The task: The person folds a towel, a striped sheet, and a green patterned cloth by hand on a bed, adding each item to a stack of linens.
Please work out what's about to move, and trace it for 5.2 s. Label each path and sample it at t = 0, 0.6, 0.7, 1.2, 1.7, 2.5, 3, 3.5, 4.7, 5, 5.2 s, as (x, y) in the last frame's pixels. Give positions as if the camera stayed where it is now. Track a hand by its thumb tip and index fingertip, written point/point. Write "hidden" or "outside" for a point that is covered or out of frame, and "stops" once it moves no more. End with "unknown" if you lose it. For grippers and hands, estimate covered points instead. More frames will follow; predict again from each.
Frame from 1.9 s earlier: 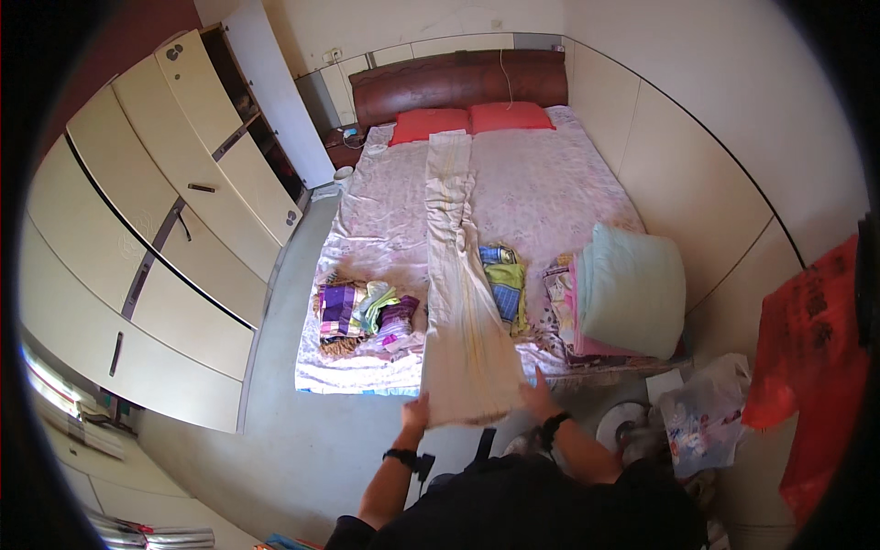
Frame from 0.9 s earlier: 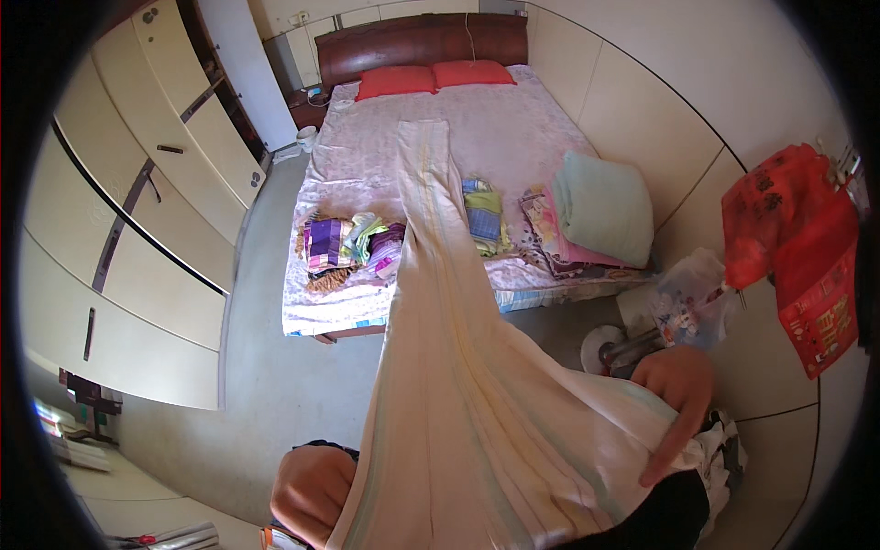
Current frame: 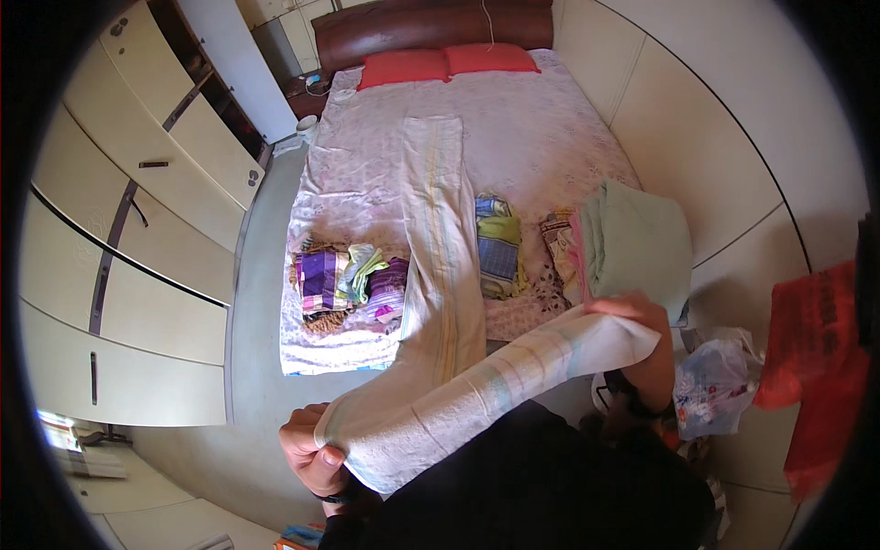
cream striped sheet: (447, 344) (440, 356) (442, 359) (414, 203) (450, 249) (458, 295) (458, 295) (458, 295) (443, 225) (438, 168) (416, 102)
left hand: (331, 449)/(341, 448) (196, 245)/(203, 235) (198, 219)/(203, 208) (327, 96)/(332, 92) (405, 130)/(402, 133) (410, 153)/(397, 146) (410, 151)/(398, 145) (409, 176)/(406, 163) (410, 277)/(409, 293) (392, 167)/(396, 164) (396, 56)/(397, 64)
right hand: (594, 340)/(594, 306) (582, 182)/(551, 176) (589, 164)/(558, 160) (491, 90)/(489, 84) (463, 123)/(465, 125) (480, 152)/(486, 146) (489, 191)/(497, 180) (487, 185)/(494, 174) (479, 274)/(478, 276) (491, 162)/(485, 158) (518, 59)/(512, 61)

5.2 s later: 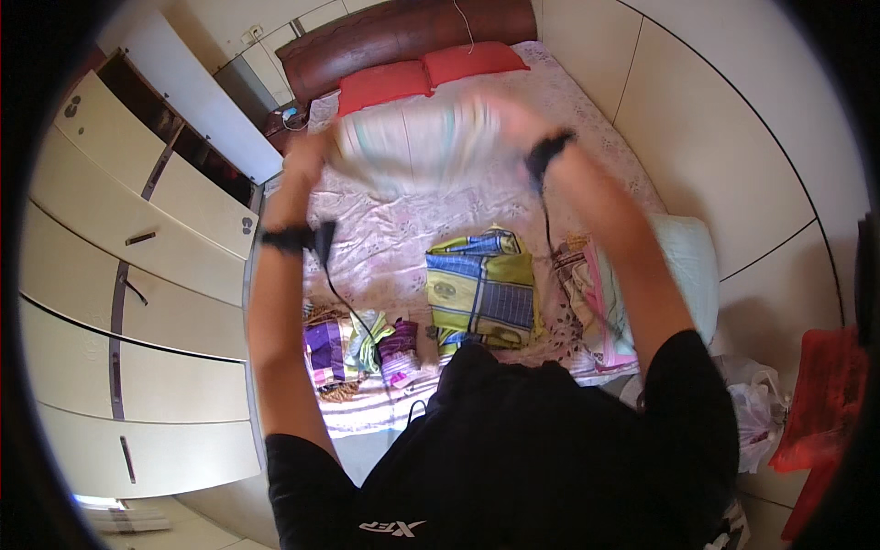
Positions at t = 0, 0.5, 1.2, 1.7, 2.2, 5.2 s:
cream striped sheet: (413, 144) (451, 101) (462, 112) (472, 125) (515, 303) hidden
left hand: (377, 111)/(382, 116) outside unknown
right hand: (514, 98)/(507, 101) outside unknown

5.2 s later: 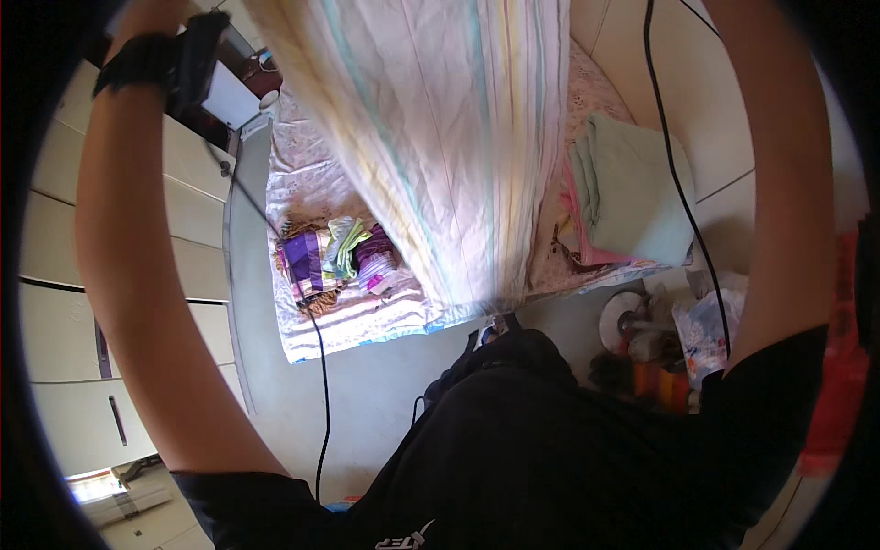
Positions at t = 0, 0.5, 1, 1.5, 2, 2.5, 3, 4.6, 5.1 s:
cream striped sheet: hidden (456, 167) (459, 231) (459, 233) (468, 227) (469, 225) (462, 223) (466, 273) (525, 159)

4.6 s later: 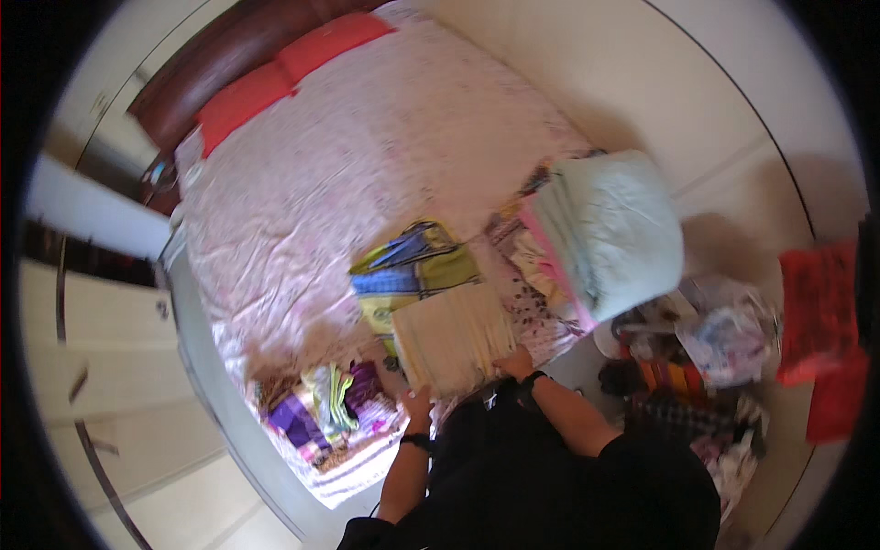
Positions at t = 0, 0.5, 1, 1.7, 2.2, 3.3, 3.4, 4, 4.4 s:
cream striped sheet: (452, 338) (513, 251) (661, 144) (618, 208) (629, 212) stops
green and blue patterned cloth: (410, 272) (410, 272) (410, 272) (410, 272) (420, 304) (488, 270) (516, 240) (448, 364) (387, 317)
left hand: (427, 382)/(415, 384) (401, 189)/(410, 189) (603, 215)/(595, 207) (480, 369)/(473, 367) (437, 344)/(440, 354) (452, 340)/(430, 327) (429, 343)/(414, 330) (407, 330)/(418, 326) (356, 334)/(329, 286)
right hand: (495, 358)/(505, 342) (552, 211)/(545, 203) (675, 182)/(684, 176) (616, 226)/(628, 207) (636, 366)/(638, 361) (518, 215)/(503, 175) (594, 158)/(559, 120) (482, 356)/(469, 336) (488, 358)/(457, 322)

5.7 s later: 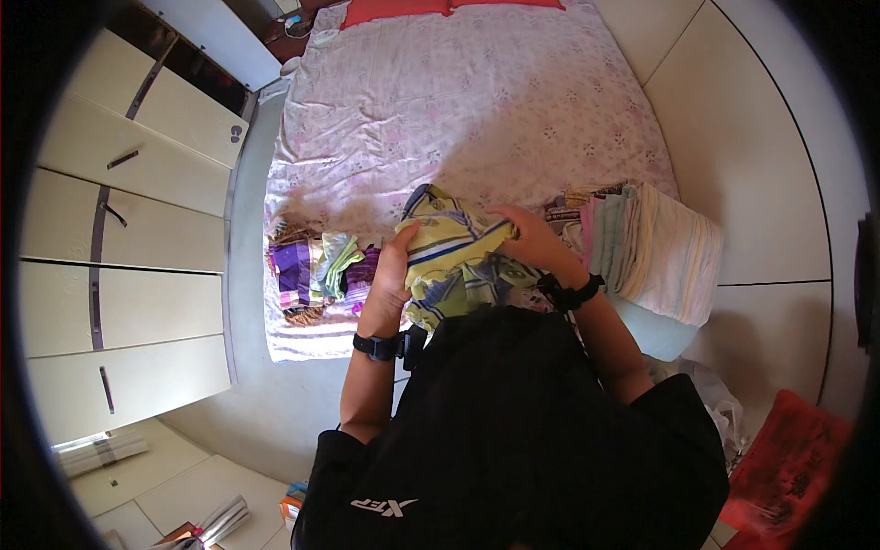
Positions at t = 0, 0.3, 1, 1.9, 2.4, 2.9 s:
green and blue patterned cloth: (461, 258) (455, 258) (451, 260) (469, 238) (471, 248) (437, 230)
left hand: (418, 221)/(438, 222) (435, 223)/(458, 226) (440, 226)/(466, 229) (265, 312)/(264, 304) (429, 256)/(403, 212) (333, 135)/(328, 126)
right hand: (497, 232)/(493, 212) (477, 245)/(472, 244) (472, 255)/(471, 249) (664, 170)/(655, 168) (531, 153)/(524, 145) (522, 222)/(532, 205)

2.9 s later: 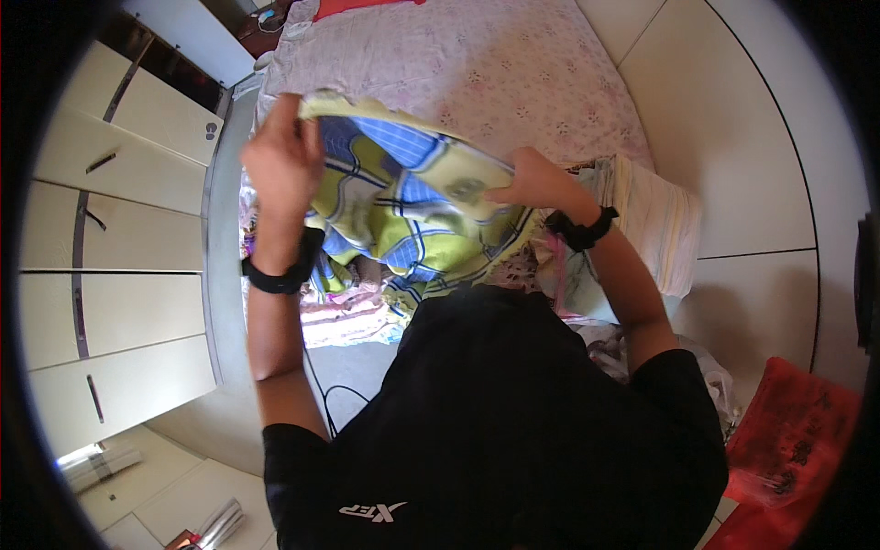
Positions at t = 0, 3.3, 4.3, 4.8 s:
green and blue patterned cloth: (410, 199) (304, 237) (210, 92) (227, 107)
left hand: (306, 105)/(301, 97) (189, 303)/(193, 305) (183, 142)/(195, 124) (204, 88)/(212, 88)
right hand: (496, 192)/(507, 176) (301, 246)/(310, 245) (199, 76)/(196, 73) (226, 146)/(237, 141)

